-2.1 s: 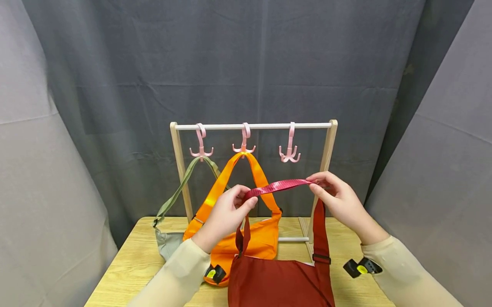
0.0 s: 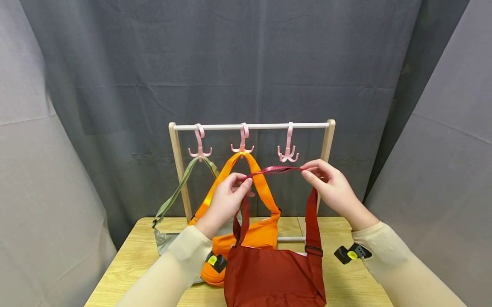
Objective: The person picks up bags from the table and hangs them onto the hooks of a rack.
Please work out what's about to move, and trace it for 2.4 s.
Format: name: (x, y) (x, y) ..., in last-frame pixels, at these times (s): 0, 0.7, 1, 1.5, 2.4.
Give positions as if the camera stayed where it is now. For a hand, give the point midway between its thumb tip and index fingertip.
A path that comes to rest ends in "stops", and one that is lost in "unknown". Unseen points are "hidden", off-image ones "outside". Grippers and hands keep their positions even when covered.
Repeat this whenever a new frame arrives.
dark red shoulder bag: (274, 271) (272, 268) (270, 266) (269, 264) (270, 262)
left hand: (260, 181) (257, 176) (257, 173) (257, 171) (256, 168)
right hand: (308, 171) (306, 167) (306, 165) (306, 164) (304, 159)

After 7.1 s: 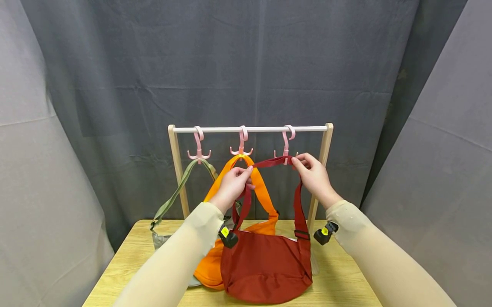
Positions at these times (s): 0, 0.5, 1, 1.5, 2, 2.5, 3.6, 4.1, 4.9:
left hand: (258, 171) (258, 173) (259, 176) (262, 180) (264, 185) (267, 192) (269, 204) (270, 207) (267, 209)
right hand: (298, 161) (297, 162) (297, 164) (297, 165) (298, 169) (296, 175) (294, 188) (295, 192) (298, 200)

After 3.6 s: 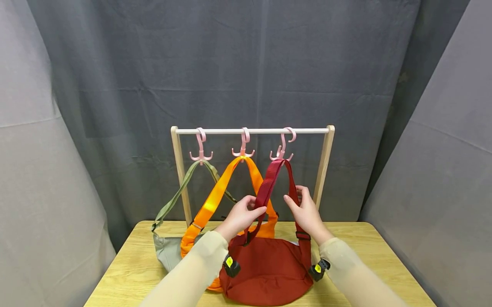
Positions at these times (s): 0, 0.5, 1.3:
right hand: (295, 190) (296, 194) (300, 202)

